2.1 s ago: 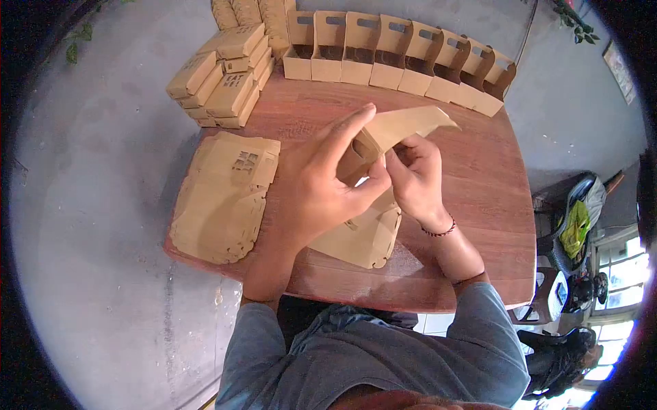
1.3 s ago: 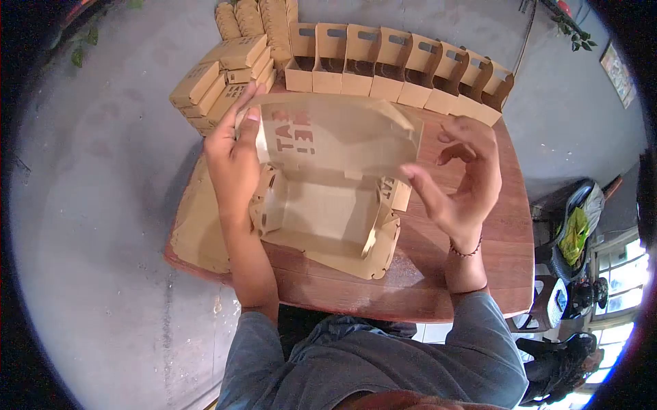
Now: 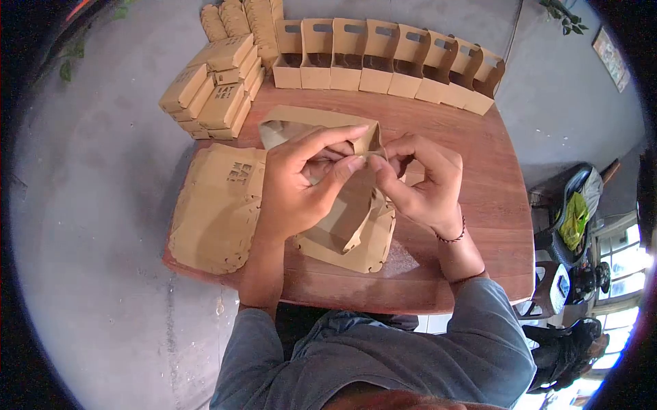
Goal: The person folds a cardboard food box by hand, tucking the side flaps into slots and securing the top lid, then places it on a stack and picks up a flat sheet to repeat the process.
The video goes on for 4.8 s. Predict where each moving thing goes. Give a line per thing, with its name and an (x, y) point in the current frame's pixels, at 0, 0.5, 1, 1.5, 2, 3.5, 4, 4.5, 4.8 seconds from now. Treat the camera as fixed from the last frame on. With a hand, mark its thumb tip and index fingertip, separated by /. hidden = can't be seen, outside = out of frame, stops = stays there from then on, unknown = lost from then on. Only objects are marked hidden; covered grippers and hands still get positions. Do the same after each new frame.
brown EAT ME cardboard food box: (334, 176) (337, 187) (337, 184) (345, 182) (340, 182) (399, 80) (366, 79) (366, 75) (364, 81)
left hand: (356, 160)/(361, 126) (356, 166)/(365, 133) (354, 162)/(375, 131) (362, 170)/(350, 130) (355, 166)/(342, 128) (402, 178)/(371, 186) (366, 146)/(283, 123) (337, 142)/(339, 126) (354, 152)/(346, 136)
right hand: (376, 163)/(385, 159) (377, 160)/(384, 160) (377, 165)/(388, 166) (355, 168)/(365, 141) (364, 164)/(368, 133) (508, 109)/(493, 89) (464, 121)/(465, 97) (442, 124)/(465, 96) (425, 124)/(454, 94)

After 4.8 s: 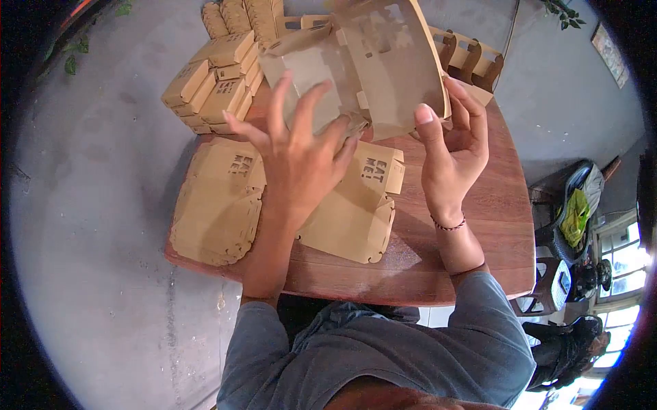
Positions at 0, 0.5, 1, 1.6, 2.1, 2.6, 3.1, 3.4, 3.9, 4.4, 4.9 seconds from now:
brown EAT ME cardboard food box: (359, 70) (353, 78) (360, 77) (366, 80) (345, 83) (330, 85) (324, 87) (311, 93) (305, 78) (395, 108) (392, 134)
left hand: (351, 139)/(344, 123) (346, 148)/(354, 138) (361, 157)/(367, 142) (294, 125)/(284, 76) (295, 148)/(315, 101) (305, 134)/(319, 94) (293, 106)/(304, 86) (307, 118)/(316, 97) (346, 140)/(333, 96) (371, 176)/(369, 103) (361, 173)/(357, 130)
right hand: (418, 108)/(446, 80) (401, 122)/(431, 87) (399, 119)/(428, 87) (475, 87)/(473, 67) (402, 140)/(450, 96) (371, 154)/(395, 113) (359, 159)/(378, 119) (341, 166)/(356, 131) (367, 165)/(402, 93) (385, 140)/(434, 84) (386, 164)/(427, 78)

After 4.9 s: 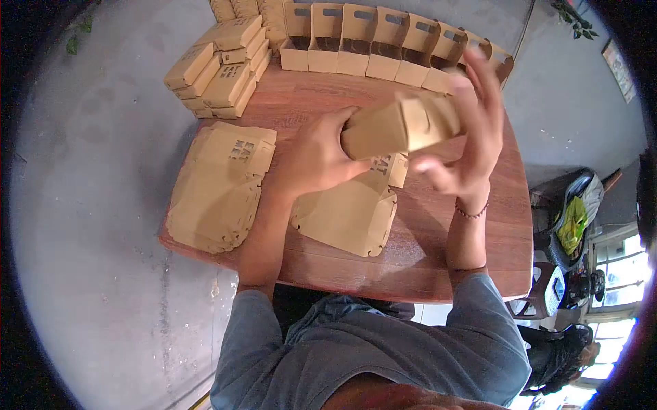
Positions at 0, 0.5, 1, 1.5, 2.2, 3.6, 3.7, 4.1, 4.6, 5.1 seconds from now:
brown EAT ME cardboard food box: (402, 126) (385, 136) (372, 142) (383, 140) (297, 95) (230, 74) (231, 74) (222, 72) stops
left hand: (368, 164)/(367, 120) (356, 177)/(337, 85) (294, 177)/(329, 123) (343, 136)/(333, 114) (216, 109)/(184, 109) (305, 213)/(297, 149) (304, 212)/(297, 147) (321, 215)/(312, 151) (324, 207)/(315, 146) (336, 204)/(331, 152)
right hand: (399, 156)/(448, 70) (446, 141)/(434, 67) (489, 145)/(427, 60) (467, 108)/(418, 86) (389, 115)/(372, 61) (224, 69)/(236, 71) (222, 79)/(237, 68) (218, 96)/(224, 75) (213, 94)/(224, 71) (378, 134)/(380, 112)

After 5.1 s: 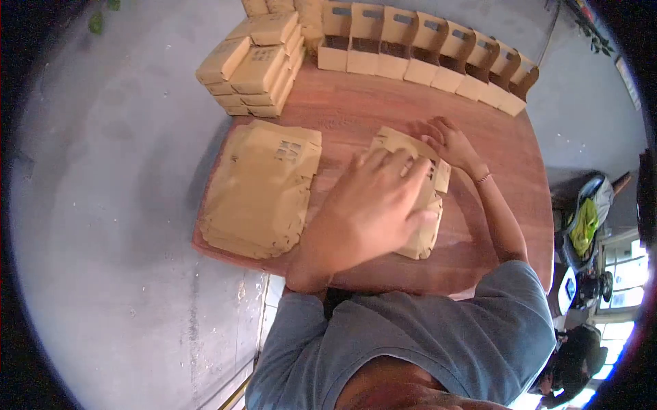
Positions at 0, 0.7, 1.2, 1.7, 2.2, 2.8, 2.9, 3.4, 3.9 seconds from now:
brown EAT ME cardboard box blank: (406, 190) (409, 192) (412, 195) (416, 184) (430, 176) (411, 146) (412, 160) (423, 138) (424, 141)
left hand: (431, 215)/(425, 165) (398, 250)/(424, 212) (408, 256)/(420, 230) (427, 224)/(434, 216) (459, 200)/(458, 196) (349, 117)/(342, 116) (357, 137)/(348, 133) (386, 156)/(368, 131) (390, 154)/(381, 153)
right hand: (428, 141)/(429, 119) (442, 166)/(444, 150) (441, 166)/(443, 147) (441, 166)/(443, 147) (444, 163)/(442, 147) (485, 141)/(452, 139) (468, 143)/(450, 145) (470, 146)/(465, 137) (470, 141)/(466, 131)

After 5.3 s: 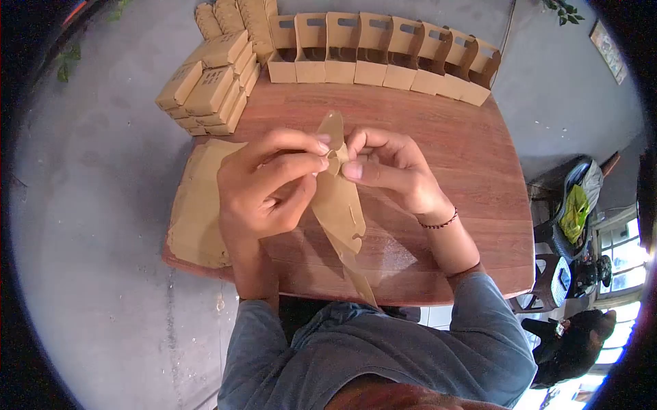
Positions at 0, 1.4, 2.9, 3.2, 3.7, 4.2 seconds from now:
brown EAT ME cardboard box blank: (339, 205) (347, 214) (348, 173) (332, 161) (359, 157) (352, 129)
left hand: (312, 160)/(317, 159) (306, 177)/(323, 167) (334, 162)/(314, 172) (306, 144)/(282, 162) (366, 197)/(373, 148) (357, 164)/(350, 146)
right hand: (347, 172)/(350, 167) (347, 169)/(342, 169) (352, 167)/(356, 156) (347, 160)/(354, 145) (374, 114)/(379, 115) (363, 140)/(363, 124)

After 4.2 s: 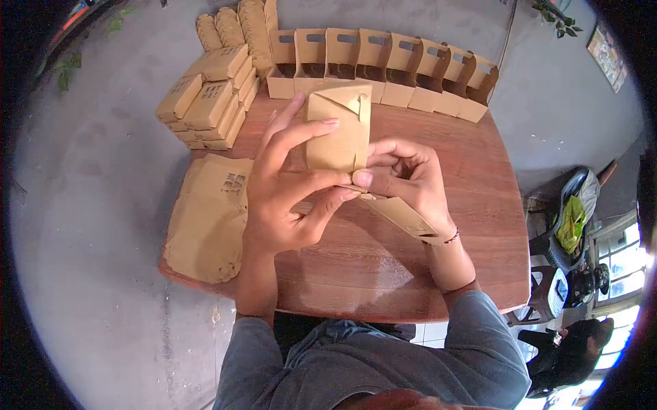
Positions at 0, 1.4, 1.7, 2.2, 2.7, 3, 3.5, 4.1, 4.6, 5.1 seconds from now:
brown EAT ME cardboard box blank: (349, 159) (369, 175) (373, 172) (368, 180) (365, 156) (392, 136) (395, 130) (354, 145) (346, 185) (347, 182)
left hand: (353, 193)/(346, 176) (350, 191)/(338, 184) (352, 188)/(350, 185) (341, 201)/(352, 190) (351, 185)/(318, 122) (349, 170)/(323, 134) (336, 158)/(329, 149) (347, 159)/(336, 132) (340, 161)/(343, 157) (343, 171)/(341, 168)
right hand: (359, 170)/(359, 154) (359, 199)/(367, 187) (363, 195)/(371, 184) (363, 205)/(371, 199) (374, 175)/(383, 164) (358, 183)/(375, 130) (355, 172)/(362, 149) (353, 189)/(352, 151) (339, 200)/(342, 183) (340, 197)/(350, 192)

